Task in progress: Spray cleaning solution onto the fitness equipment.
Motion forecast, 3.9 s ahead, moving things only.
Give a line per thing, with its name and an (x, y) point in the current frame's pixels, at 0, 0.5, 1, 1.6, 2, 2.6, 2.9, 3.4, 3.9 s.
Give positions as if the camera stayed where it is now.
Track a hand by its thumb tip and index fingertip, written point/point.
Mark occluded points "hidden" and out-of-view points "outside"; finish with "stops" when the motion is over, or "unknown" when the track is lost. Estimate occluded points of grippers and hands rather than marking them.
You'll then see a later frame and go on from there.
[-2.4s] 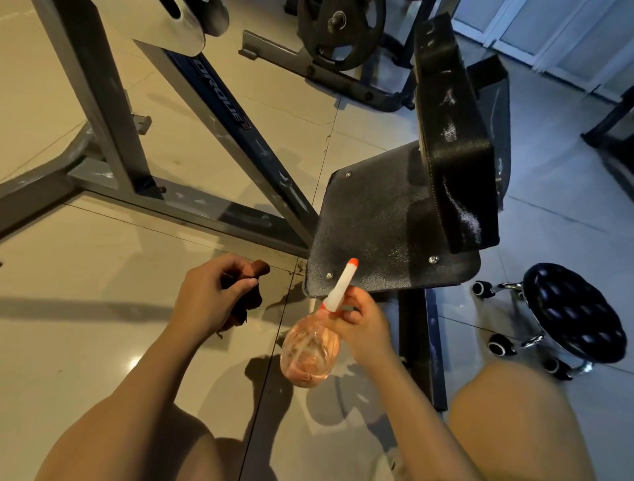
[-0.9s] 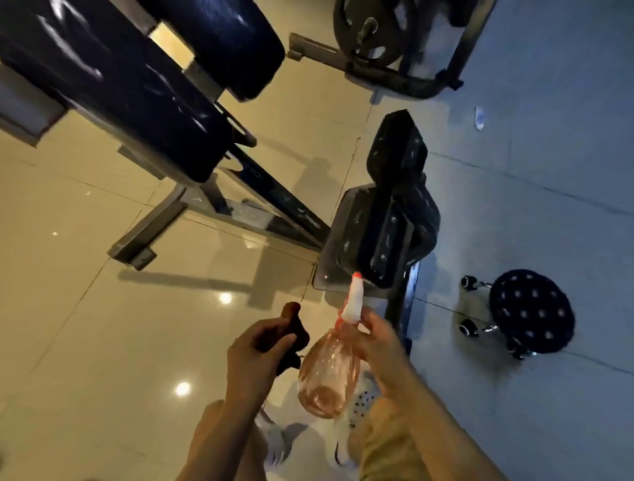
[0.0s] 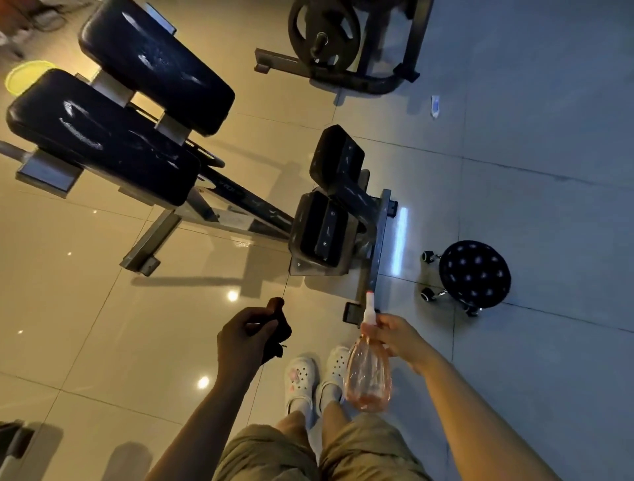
pink spray bottle with white nozzle: (369, 367) (357, 363) (344, 284) (437, 247) (440, 248) (449, 215) (470, 153) (506, 47) (515, 7)
dark brown cloth: (273, 329) (269, 322) (265, 300) (415, 281) (415, 292) (422, 251) (453, 192) (496, 76) (494, 46)
left hand: (276, 324)/(273, 313) (270, 314)/(269, 303) (268, 282)/(265, 271) (401, 274)/(402, 266) (401, 286)/(399, 281) (405, 241)/(418, 230) (441, 176)/(444, 165) (480, 75)/(480, 67) (478, 47)/(483, 38)
right hand: (359, 325)/(361, 324) (347, 325)/(350, 320) (335, 250)/(336, 241) (417, 211)/(412, 218) (420, 211)/(418, 215) (435, 184)/(427, 176) (461, 121)/(447, 117) (491, 35)/(475, 28) outside

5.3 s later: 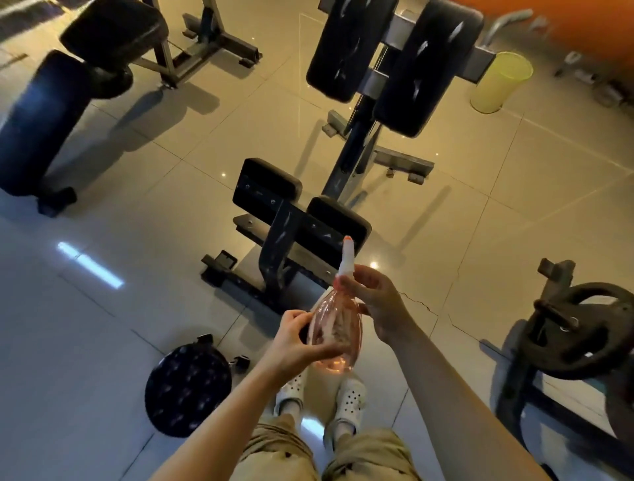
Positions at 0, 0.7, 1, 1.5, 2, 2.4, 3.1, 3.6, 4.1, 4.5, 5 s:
pink spray bottle with white nozzle: (337, 323) (325, 342) (325, 350) (329, 368) (347, 379) (363, 278) (488, 130) (502, 107) (501, 110) (468, 115) (460, 154)
dark brown cloth: (306, 331) (298, 347) (299, 356) (266, 331) (283, 336) (321, 270) (475, 153) (492, 133) (474, 141) (449, 146) (467, 182)
left hand: (348, 348)/(327, 315) (344, 362)/(315, 335) (340, 366)/(317, 341) (291, 337)/(271, 320) (286, 340)/(284, 321) (323, 272)/(320, 254) (483, 138)/(464, 132) (513, 120)/(485, 124) (462, 130)/(469, 122) (448, 134)/(439, 131) (456, 175)/(443, 178)
right hand: (335, 276)/(336, 276) (312, 306)/(313, 291) (314, 316)/(311, 304) (314, 328)/(317, 333) (328, 342)/(335, 341) (362, 242)/(360, 243) (475, 100)/(464, 101) (500, 71)/(494, 79) (492, 78)/(485, 81) (457, 85)/(448, 84) (440, 138)/(434, 146)

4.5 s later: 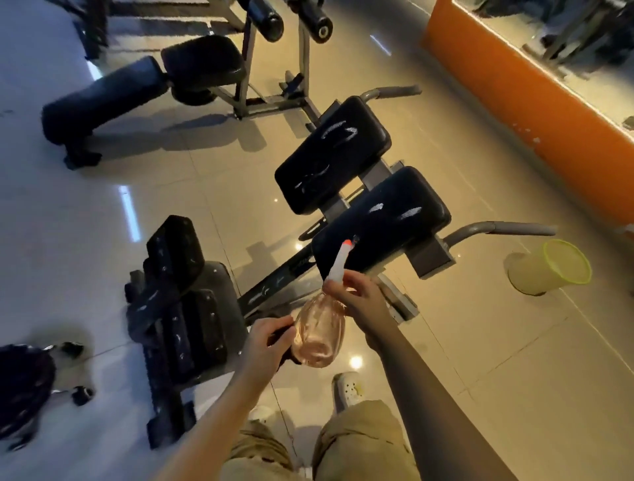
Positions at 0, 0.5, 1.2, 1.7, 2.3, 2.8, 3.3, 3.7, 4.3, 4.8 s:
pink spray bottle with white nozzle: (321, 323) (333, 352) (284, 348) (285, 356) (281, 372) (274, 376) (266, 376) (261, 386) (262, 382) (270, 374)
dark brown cloth: (285, 345) (320, 393) (273, 363) (276, 368) (263, 376) (258, 384) (254, 386) (257, 403) (250, 394) (257, 384)
left hand: (292, 329)/(292, 318) (311, 376)/(301, 366) (275, 352)/(269, 351) (286, 358)/(271, 354) (290, 372)/(273, 370) (280, 375)/(260, 376) (276, 375)/(253, 378) (269, 383)/(247, 388) (269, 378)/(249, 384) (276, 371)/(255, 375)
right hand: (323, 282)/(327, 272) (316, 320)/(315, 321) (269, 331)/(272, 332) (267, 347)/(264, 343) (259, 361)/(262, 364) (254, 373)/(250, 369) (250, 372)/(242, 363) (242, 384)/(236, 377) (242, 377)/(235, 368) (254, 369)/(248, 362)

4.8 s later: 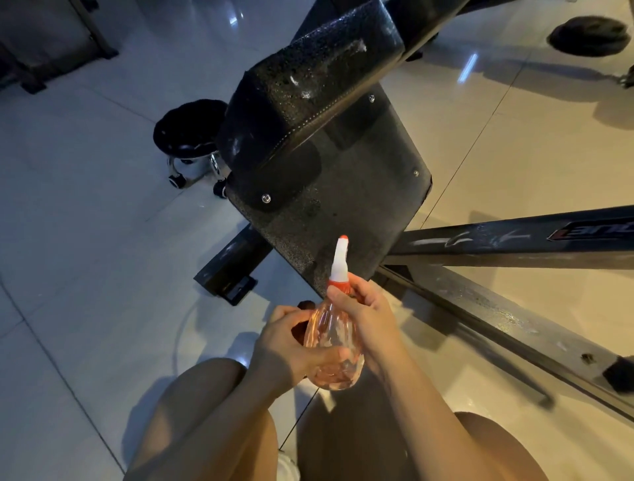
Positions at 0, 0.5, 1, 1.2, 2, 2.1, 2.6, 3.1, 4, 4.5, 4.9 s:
pink spray bottle with white nozzle: (334, 335) (354, 388) (361, 394) (414, 376) (563, 418) (588, 418) (593, 393) (561, 405) hidden hidden hidden
dark brown cloth: (302, 319) (264, 343) (308, 339) (367, 347) (437, 363) (431, 361) (435, 361) (449, 363) hidden hidden hidden
left hand: (347, 343)/(316, 308) (261, 323)/(262, 300) (311, 315)/(310, 296) (372, 328)/(385, 318) (445, 339)/(456, 328) (442, 335)/(452, 324) (449, 335)/(448, 330) (463, 336)/(461, 327) unknown
right hand: (324, 290)/(330, 276) (326, 342)/(334, 335) (354, 341)/(359, 334) (428, 337)/(436, 326) (604, 388)/(608, 386) (618, 392)/outside (627, 375)/outside (597, 396)/(632, 389) outside unknown

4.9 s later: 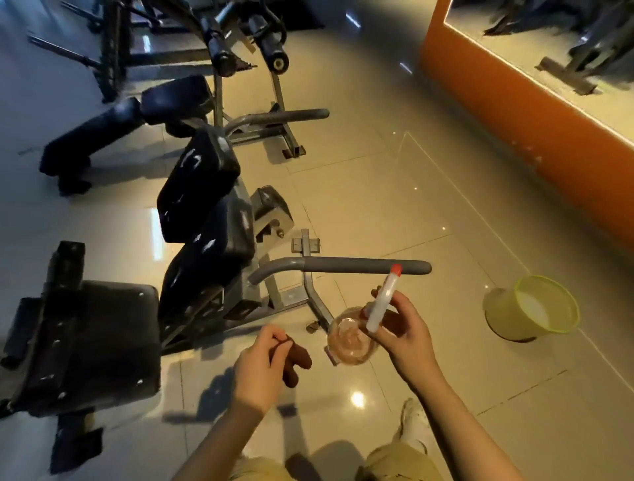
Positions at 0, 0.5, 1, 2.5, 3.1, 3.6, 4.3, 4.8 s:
pink spray bottle with white nozzle: (356, 331) (525, 340) (496, 366) (533, 385) (511, 394) (506, 377) (554, 316) outside
dark brown cloth: (293, 361) (429, 335) (447, 391) (536, 431) (522, 447) (530, 458) (544, 370) outside
left hand: (284, 340)/(292, 343) (409, 315)/(415, 315) (413, 371)/(431, 375) (502, 422)/(509, 426) (495, 442)/(499, 444) (498, 447)/(505, 453) (516, 354)/(522, 351) outside
right hand: (357, 326)/(371, 292) (495, 314)/(452, 302) (465, 332)/(437, 329) (498, 362)/(488, 355) (472, 367)/(476, 369) (469, 364)/(456, 346) (543, 297)/(523, 266) outside

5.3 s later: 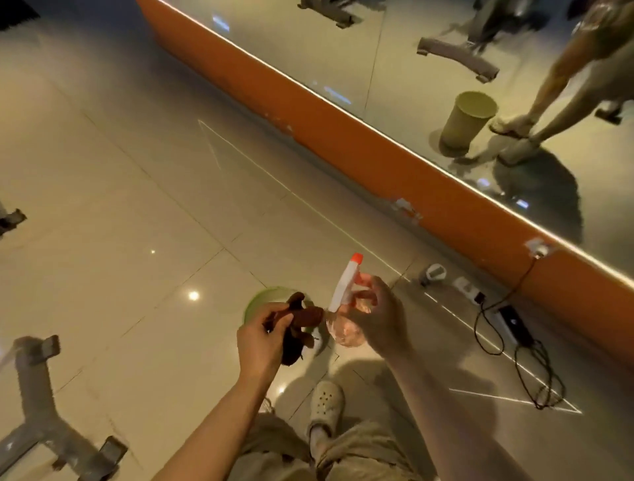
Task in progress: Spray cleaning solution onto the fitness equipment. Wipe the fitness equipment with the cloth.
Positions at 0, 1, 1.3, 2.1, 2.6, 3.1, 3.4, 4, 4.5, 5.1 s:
pink spray bottle with white nozzle: (348, 315) (260, 240) (232, 204) (249, 274) (249, 277) (255, 278) (255, 278) (255, 278) (255, 278) hidden
dark brown cloth: (296, 326) (211, 248) (172, 186) (225, 244) (228, 246) (173, 215) (140, 173) (122, 189) (40, 382) outside
left hand: (288, 316)/(290, 308) (210, 239)/(206, 232) (174, 192)/(173, 186) (223, 243)/(223, 240) (224, 244)/(222, 243) (163, 210)/(163, 211) (143, 165)/(154, 160) (135, 181)/(129, 178) (63, 362)/(25, 387) outside
right hand: (336, 304)/(353, 280) (252, 228)/(270, 214) (222, 199)/(244, 196) (246, 268)/(255, 270) (245, 277)/(258, 279) (183, 216)/(180, 216) (150, 178)/(155, 166) (116, 195)/(117, 197) (48, 405)/(56, 401) outside

